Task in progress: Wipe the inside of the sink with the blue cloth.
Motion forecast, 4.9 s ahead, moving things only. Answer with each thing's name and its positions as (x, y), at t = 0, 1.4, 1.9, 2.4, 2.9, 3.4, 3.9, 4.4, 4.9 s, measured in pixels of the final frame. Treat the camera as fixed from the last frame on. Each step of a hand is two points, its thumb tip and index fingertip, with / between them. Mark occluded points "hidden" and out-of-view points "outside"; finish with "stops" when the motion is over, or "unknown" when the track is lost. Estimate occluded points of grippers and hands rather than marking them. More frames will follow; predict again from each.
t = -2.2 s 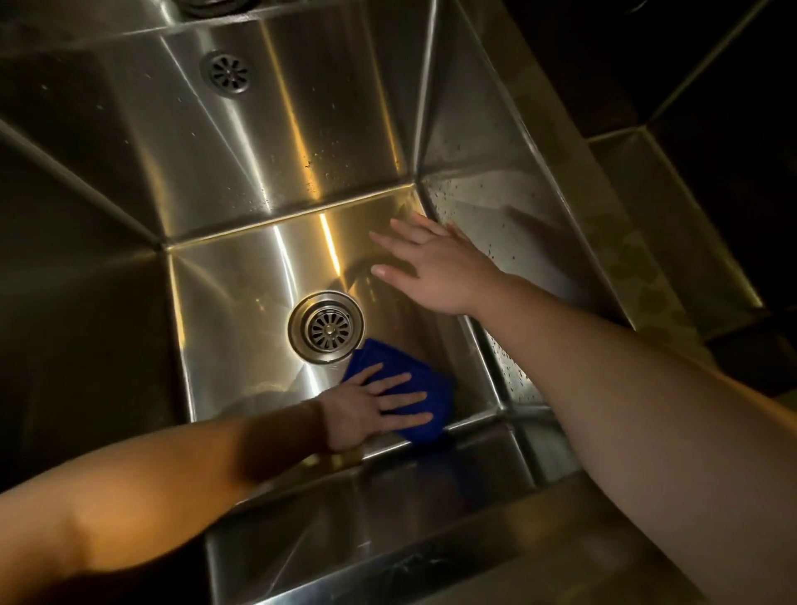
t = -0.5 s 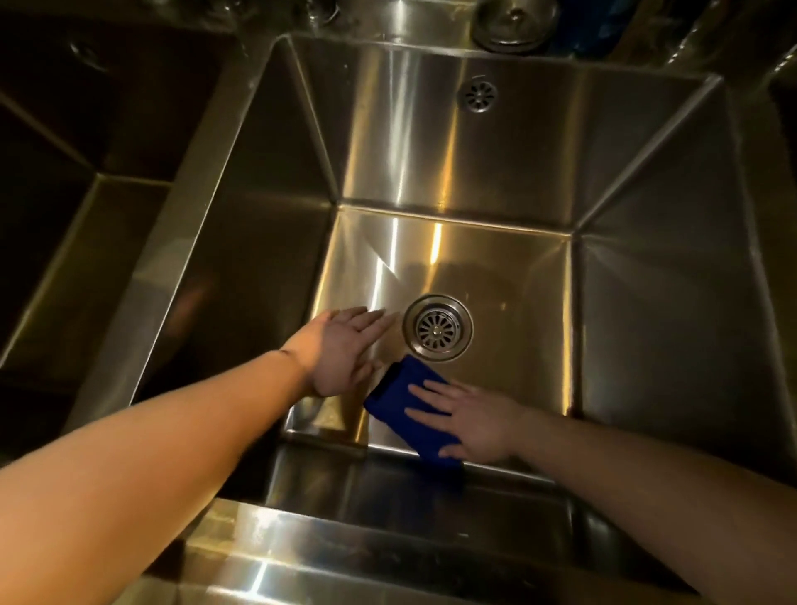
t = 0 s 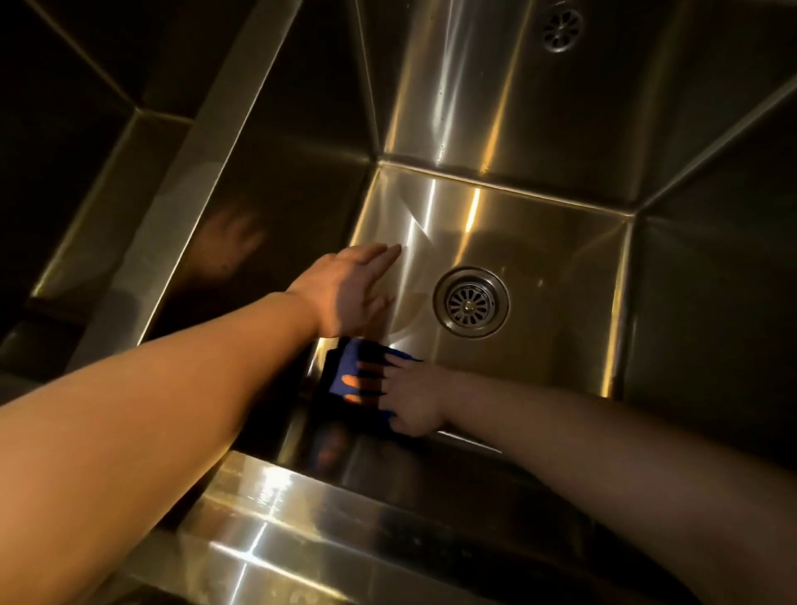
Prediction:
blue cloth: (369, 380) (439, 398) (407, 391) (487, 412) (438, 397) (502, 369) (514, 362) (528, 292) (522, 254)
left hand: (393, 294)/(398, 240) (375, 289)/(387, 237) (377, 285)/(385, 233) (382, 289)/(391, 236) (381, 294)/(392, 241) (403, 306)/(422, 249) (486, 437)/(509, 386) (500, 343)/(521, 298) (505, 280)/(511, 242)
right hand: (385, 417)/(348, 391) (470, 443)/(426, 416) (434, 433)/(392, 406) (525, 461)/(475, 426) (468, 444)/(426, 408) (526, 406)/(484, 368) (528, 439)/(514, 360) (533, 332)/(534, 279) (528, 281)/(529, 238)

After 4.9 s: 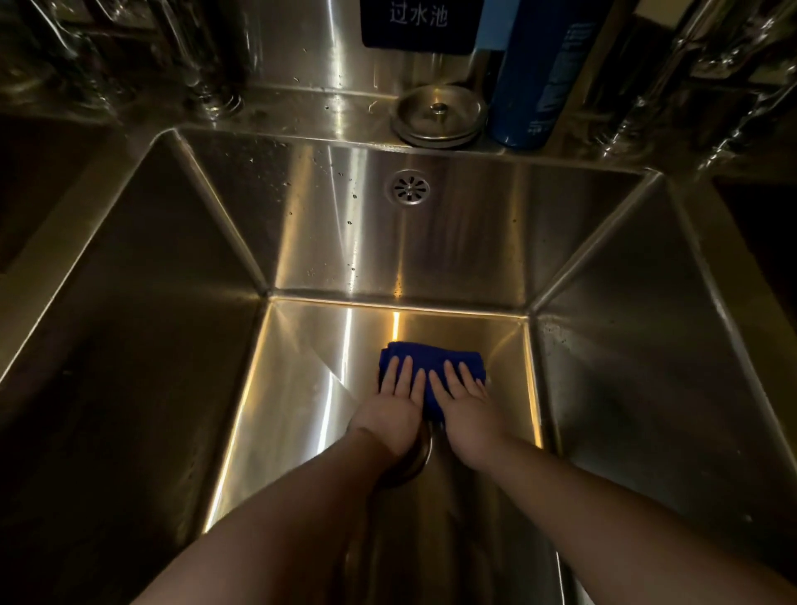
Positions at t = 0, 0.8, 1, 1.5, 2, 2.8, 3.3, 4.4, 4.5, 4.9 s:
blue cloth: (431, 377) (392, 349) (385, 334) (377, 370) (397, 353) (440, 439) (437, 449) (421, 462) stops
left hand: (419, 408)/(418, 364) (377, 379)/(379, 336) (366, 363)/(372, 323) (367, 410)/(367, 359) (384, 372)/(387, 344) (334, 413)/(330, 355) (322, 420)/(317, 374) (316, 433)/(310, 388) stops
right hand: (443, 406)/(434, 358) (411, 375)/(392, 332) (402, 362)/(383, 320) (397, 391)/(377, 355) (395, 396)/(419, 300) (426, 429)/(413, 391) (403, 421)/(404, 399) (387, 481)/(354, 460) (382, 480)/(352, 459) (390, 478)/(355, 463)

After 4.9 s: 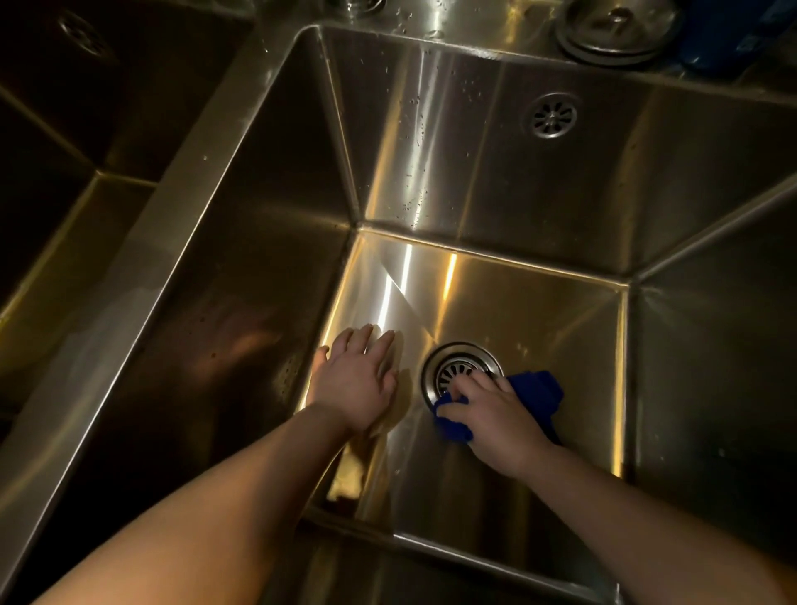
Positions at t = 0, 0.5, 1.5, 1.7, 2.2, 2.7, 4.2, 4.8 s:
blue cloth: (498, 407) (533, 419) (551, 434) (540, 449) (551, 431) (549, 399) (515, 365) (490, 376)
left hand: (396, 363)/(392, 321) (403, 369)/(400, 325) (418, 379)/(419, 333) (421, 382)/(424, 337) (417, 381)/(422, 332) (416, 380)/(419, 332) (398, 379)/(399, 332) (399, 375)/(398, 329)
right hand: (464, 418)/(431, 398) (504, 432)/(467, 404) (505, 410)/(487, 378) (494, 421)/(474, 387) (512, 388)/(502, 352) (506, 373)/(488, 348) (482, 342)/(458, 324) (446, 373)/(430, 343)

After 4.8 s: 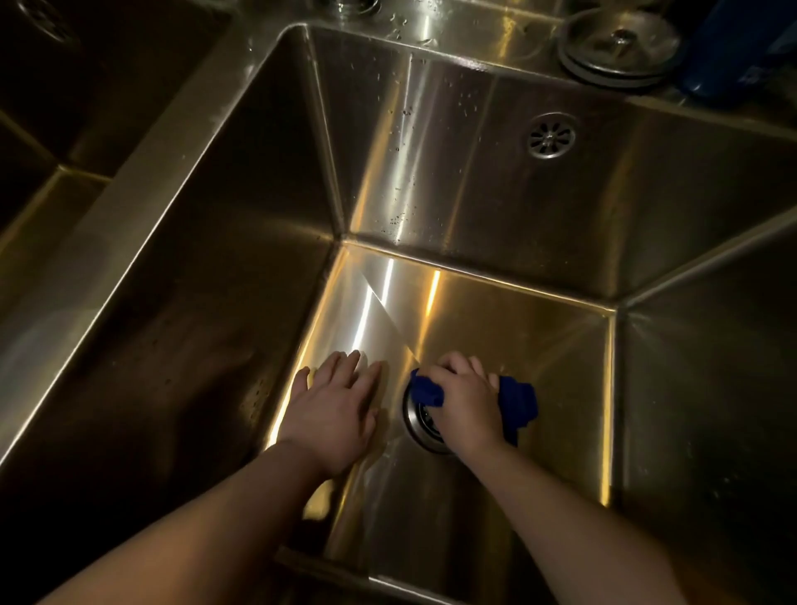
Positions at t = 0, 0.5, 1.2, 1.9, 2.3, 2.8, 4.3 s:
blue cloth: (476, 402) (457, 426) (442, 411) (465, 440) (517, 455) (518, 446) (472, 448)
left hand: (380, 400)/(381, 349) (379, 398)/(380, 347) (369, 397)/(370, 347) (369, 394)/(367, 341) (378, 396)/(376, 341) stops
right hand: (430, 397)/(414, 365) (408, 423)/(390, 393) (410, 384)/(390, 359) (427, 457)/(391, 433) (483, 473)/(449, 442) (474, 414)/(455, 394) (432, 405)/(423, 373)

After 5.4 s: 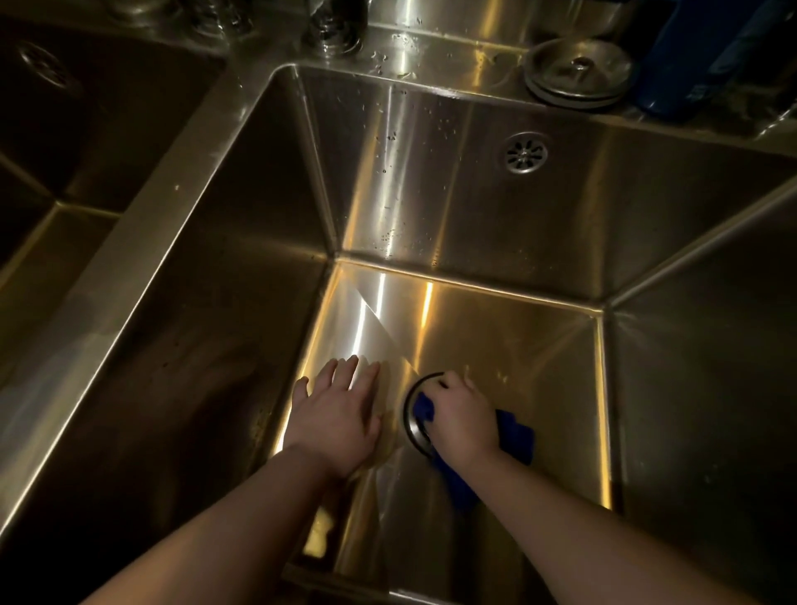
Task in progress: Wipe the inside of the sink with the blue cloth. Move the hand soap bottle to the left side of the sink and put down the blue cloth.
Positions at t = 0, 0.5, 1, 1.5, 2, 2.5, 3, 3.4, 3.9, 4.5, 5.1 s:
blue cloth: (476, 444) (508, 442) (460, 427) (452, 426) (440, 455) (506, 350) hidden hidden outside outside outside
blue hand soap pump bottle: (700, 52) (700, 52) (700, 52) (700, 52) (700, 52) (700, 52) (700, 52) (700, 52) (700, 52) (686, 29) (687, 46)
left hand: (381, 402)/(376, 349) (382, 403)/(378, 348) (375, 403)/(374, 350) (374, 395)/(372, 340) (375, 358)/(370, 321) (517, 409)/(466, 237) unknown
right hand: (433, 408)/(423, 373) (474, 402)/(468, 365) (432, 416)/(411, 372) (413, 429)/(400, 392) (422, 462)/(397, 426) (492, 346)/(499, 279) unknown

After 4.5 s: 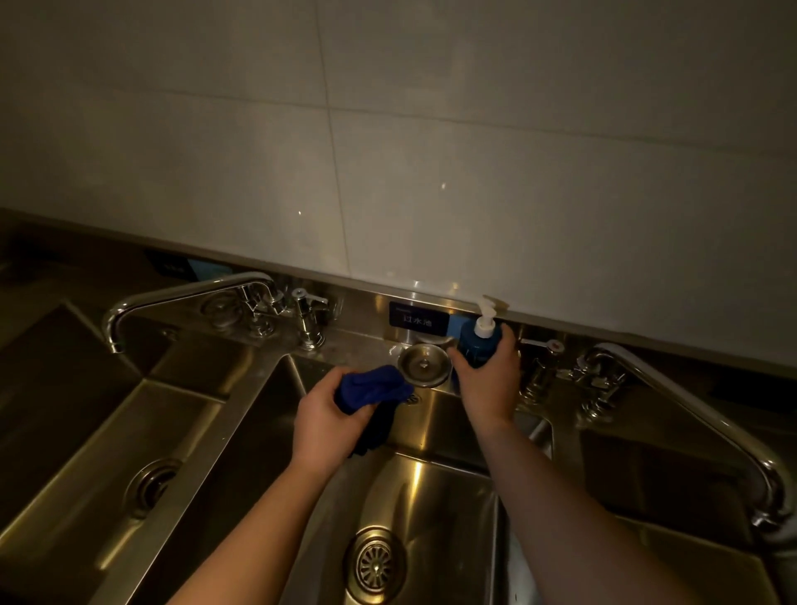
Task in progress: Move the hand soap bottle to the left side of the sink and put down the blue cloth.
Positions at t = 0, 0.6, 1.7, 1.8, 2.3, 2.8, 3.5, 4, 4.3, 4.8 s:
blue cloth: (371, 402) (344, 421) outside outside outside outside outside outside outside outside
blue hand soap pump bottle: (478, 344) (444, 381) (128, 507) (69, 531) outside outside outside outside outside outside
left hand: (376, 403)/(371, 378) (344, 431)/(341, 395) outside outside outside outside outside outside outside outside
right hand: (451, 350)/(499, 321) (420, 401)/(457, 351) outside/(65, 489) outside outside outside outside outside outside outside

